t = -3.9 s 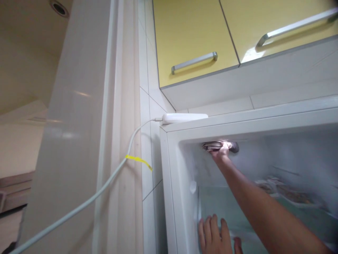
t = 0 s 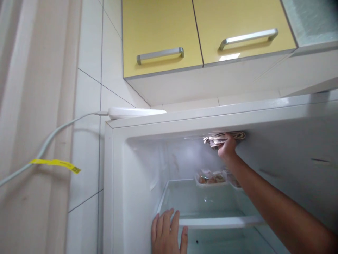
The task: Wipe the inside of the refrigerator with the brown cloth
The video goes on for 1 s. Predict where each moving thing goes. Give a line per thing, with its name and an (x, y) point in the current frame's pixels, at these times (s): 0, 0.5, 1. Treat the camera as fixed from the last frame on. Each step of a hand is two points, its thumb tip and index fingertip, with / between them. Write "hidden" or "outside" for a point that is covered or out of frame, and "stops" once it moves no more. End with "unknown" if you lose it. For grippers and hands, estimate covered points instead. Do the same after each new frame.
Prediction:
brown cloth: (224, 139) (209, 142) (172, 146)
right hand: (224, 134)/(224, 133) (204, 137)/(204, 139) (165, 145)/(167, 146)

